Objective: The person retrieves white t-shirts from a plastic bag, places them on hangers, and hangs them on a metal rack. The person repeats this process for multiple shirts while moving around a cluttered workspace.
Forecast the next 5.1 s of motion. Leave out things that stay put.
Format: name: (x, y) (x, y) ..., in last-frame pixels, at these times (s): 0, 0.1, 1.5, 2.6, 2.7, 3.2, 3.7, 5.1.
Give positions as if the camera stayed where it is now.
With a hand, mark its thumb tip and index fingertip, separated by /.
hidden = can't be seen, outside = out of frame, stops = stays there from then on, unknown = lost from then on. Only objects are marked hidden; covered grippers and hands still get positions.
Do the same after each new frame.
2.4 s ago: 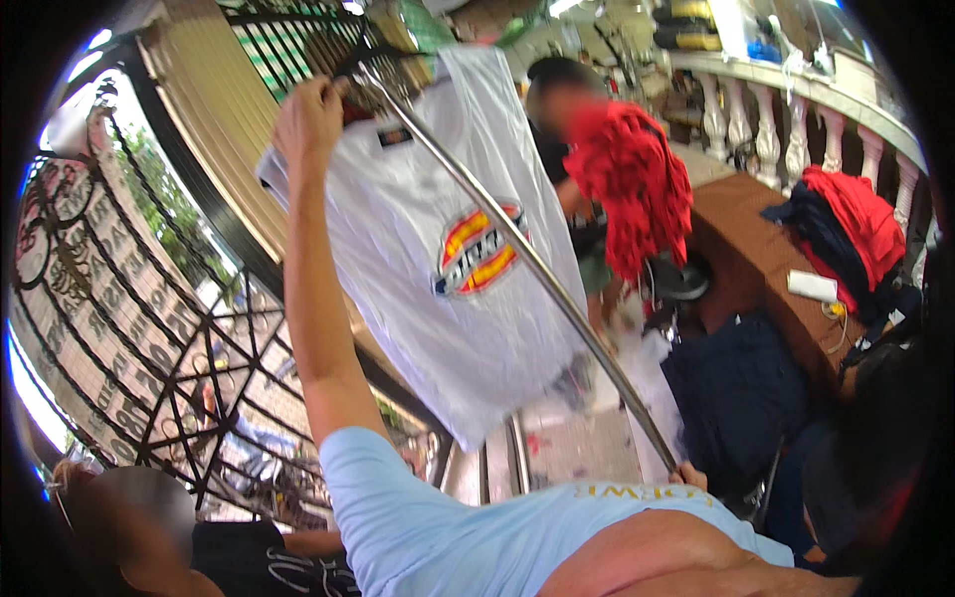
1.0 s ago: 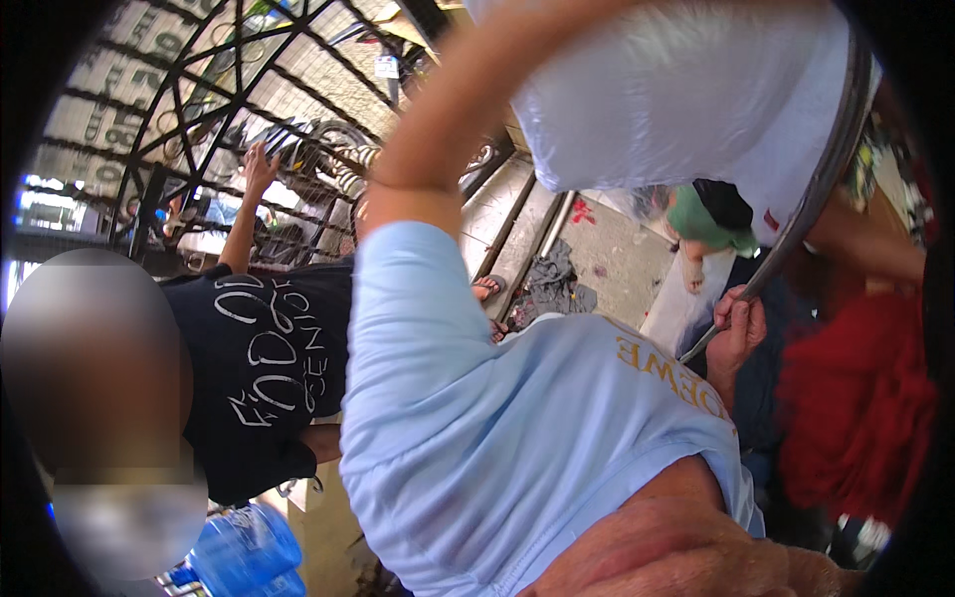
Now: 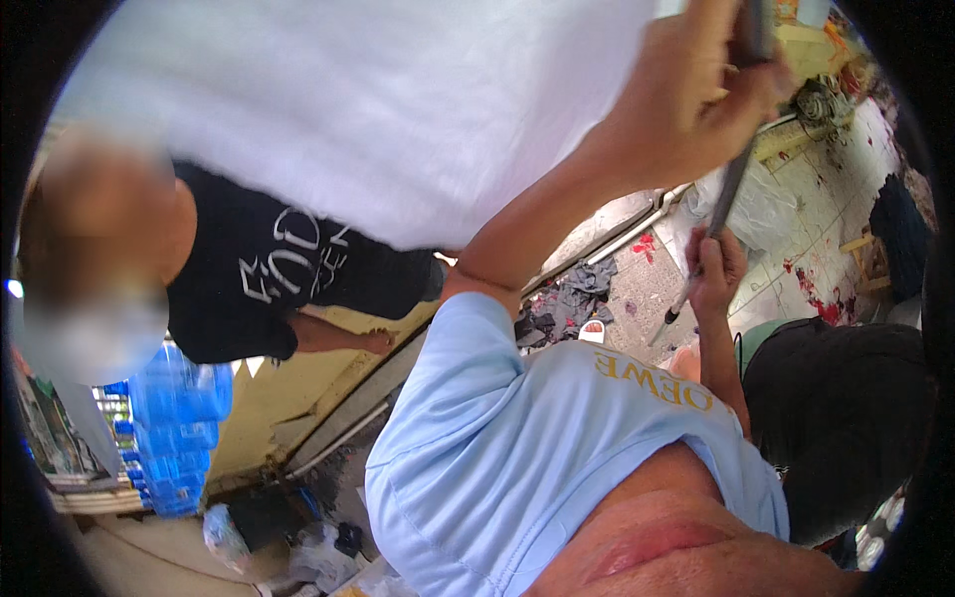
metal pole with green handle: (727, 201) (688, 177) (543, 197) (468, 243) (446, 236) (295, 200) (118, 378) hidden
white logo shirt with hanger: (373, 104) (358, 84) (213, 273) (87, 370) (52, 341) hidden hidden hidden
left hand: (779, 73)/outside (717, 49)/outside (484, 110)/(330, 166) unknown
right hand: (701, 239)/(693, 229) (669, 226)/(662, 217) (567, 248)/(552, 246) (586, 266)/(567, 271) (581, 271)/(571, 270) (389, 253)/(397, 242) (276, 368)/(240, 391) unknown

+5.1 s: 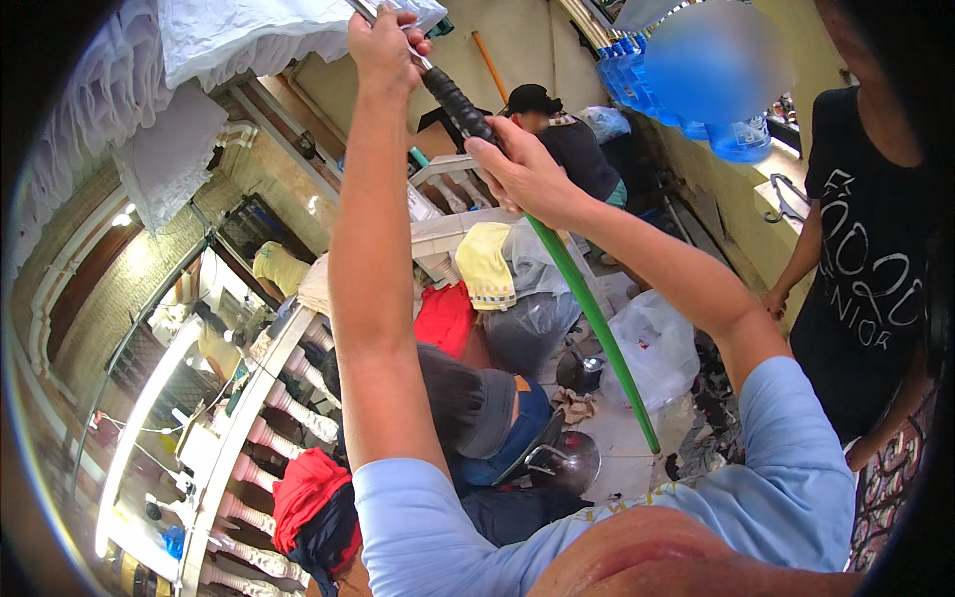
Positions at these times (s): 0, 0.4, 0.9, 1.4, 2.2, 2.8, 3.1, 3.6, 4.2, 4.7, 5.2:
metal pole with green handle: (455, 104) (405, 70) (420, 78) (417, 84) (414, 93) (418, 109) (413, 109) (407, 100) (368, 121) (362, 120) (371, 137)
white logo shirt with hanger: (261, 30) (282, 26) (280, 36) hidden hidden hidden hidden hidden hidden hidden hidden
left hand: (383, 7)/(391, 11) (375, 100)/(372, 93) (395, 417)/(386, 381) (386, 529)/(370, 511) (399, 526)/(384, 514) (403, 517)/(392, 505) (406, 501)/(394, 493) (409, 469)/(397, 464) (311, 47)/(313, 58) (309, 41)/(314, 51) (332, 155)/(320, 152)
right hand: (468, 144)/(468, 142) (400, 84)/(400, 85) (363, 31)/(367, 43) (334, 9)/(343, 26) outside/(324, 9) (315, 8)/(324, 26) (306, 10)/(314, 23) (309, 19)/(315, 29) (310, 52)/(313, 64) (368, 111)/(361, 118) (326, 84)/(326, 92)

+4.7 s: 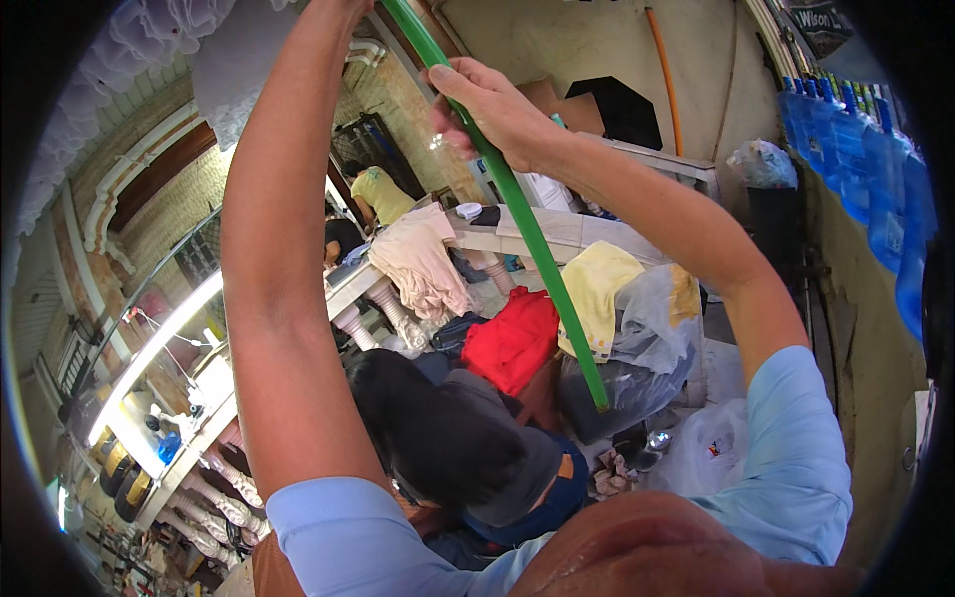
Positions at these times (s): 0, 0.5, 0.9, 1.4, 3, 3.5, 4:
metal pole with green handle: (440, 72) (454, 104) (485, 86) (520, 65) hidden hidden (775, 329)
left hand: outside (333, 148)/(340, 125) (358, 465)/(349, 428) (371, 533)/(361, 516) (402, 546)/(405, 524) (509, 523)/(516, 497) (624, 448)/(623, 437)
right hand: (431, 61)/(426, 71) (384, 5)/(384, 19) outside outside unknown

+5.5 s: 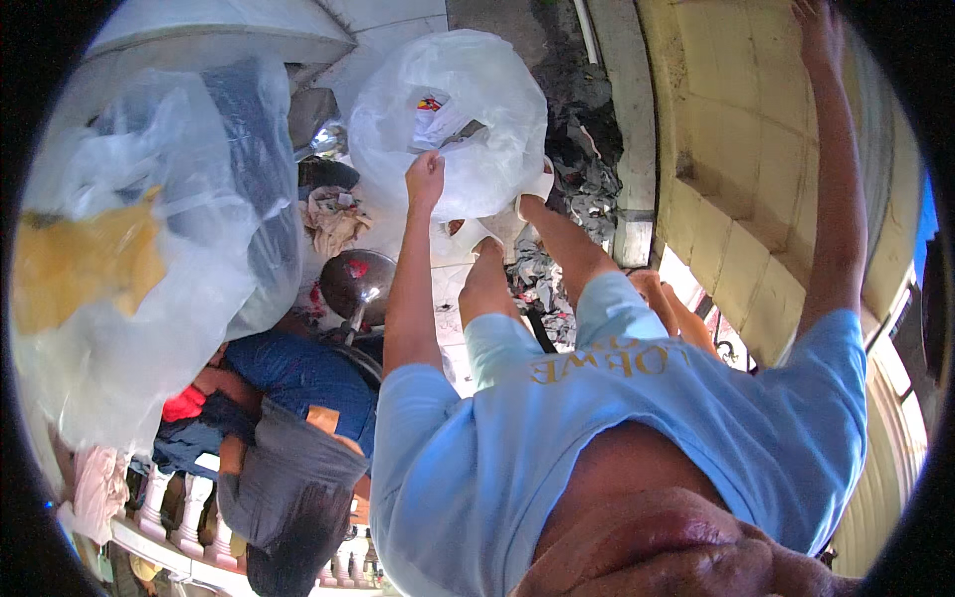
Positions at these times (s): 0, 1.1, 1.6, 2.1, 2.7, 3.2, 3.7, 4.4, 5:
white logo shirt: (436, 116) (394, 155) (348, 403) (534, 220) (738, 277) (710, 130) (733, 334) (550, 199) hidden
left hand: (441, 159)/(436, 150) (347, 143)/(355, 145) unknown

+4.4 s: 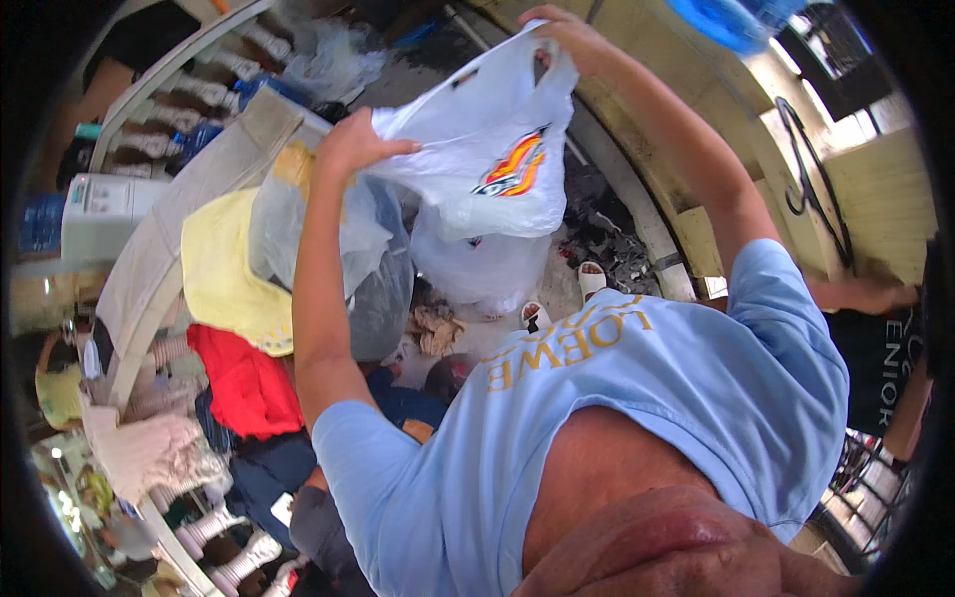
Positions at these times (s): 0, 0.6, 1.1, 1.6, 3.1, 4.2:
white logo shirt: (485, 149) outside (588, 186) (544, 160) (492, 167) (489, 261)
black plastic hanger: (810, 179) (810, 179) (810, 179) (794, 174) (556, 32) (525, 132)
left hand: (392, 137)/(371, 127) (283, 114)/(288, 87) (384, 127)/(421, 94) (404, 130)/(439, 77) (384, 76)/(384, 48) (352, 198)/(344, 174)
right hand: (523, 35)/(508, 28) (515, 48)/(505, 41) (724, 175)/(714, 126) (804, 207)/(811, 192) (525, 41)/(523, 24) (524, 211)/(517, 198)

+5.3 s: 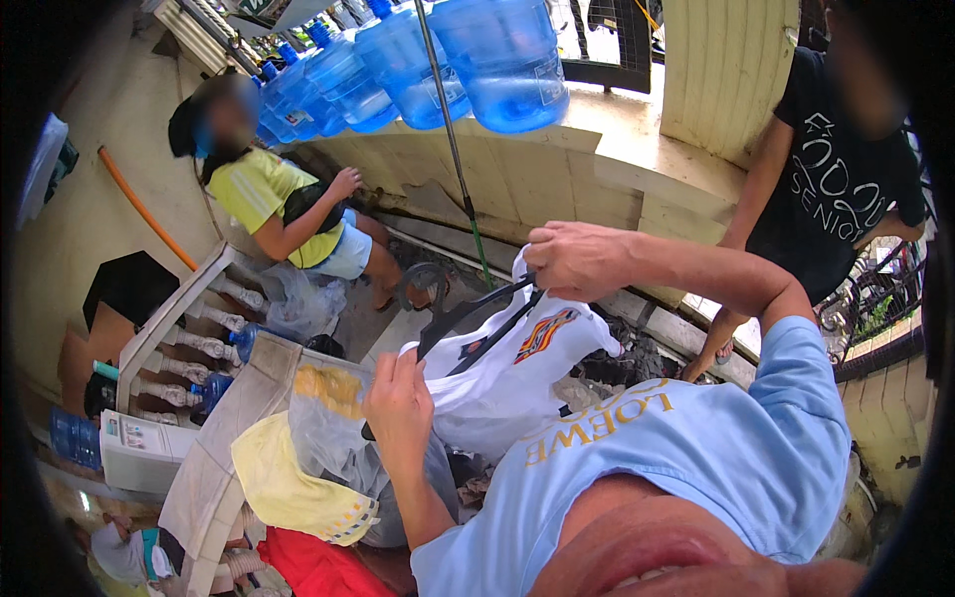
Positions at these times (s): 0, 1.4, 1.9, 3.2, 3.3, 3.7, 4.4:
white logo shirt: (507, 358) (515, 394) (514, 394) (527, 454) (524, 444) (477, 417) (442, 358)
black plastic hanger: (475, 321) (485, 369) (483, 385) (498, 440) (494, 438) (445, 427) (414, 378)
left hand: (419, 367)/(414, 354) (435, 410)/(432, 395) (437, 429)/(435, 414) (443, 477)/(439, 464) (440, 473)/(434, 462) (396, 458)/(386, 455) (380, 419)/(374, 414)
right hand: (557, 296)/(559, 287) (570, 301)/(575, 320) (564, 324)/(569, 312) (590, 384)/(593, 369) (604, 380)/(606, 361) (584, 305)/(573, 278) (453, 181)/(461, 173)

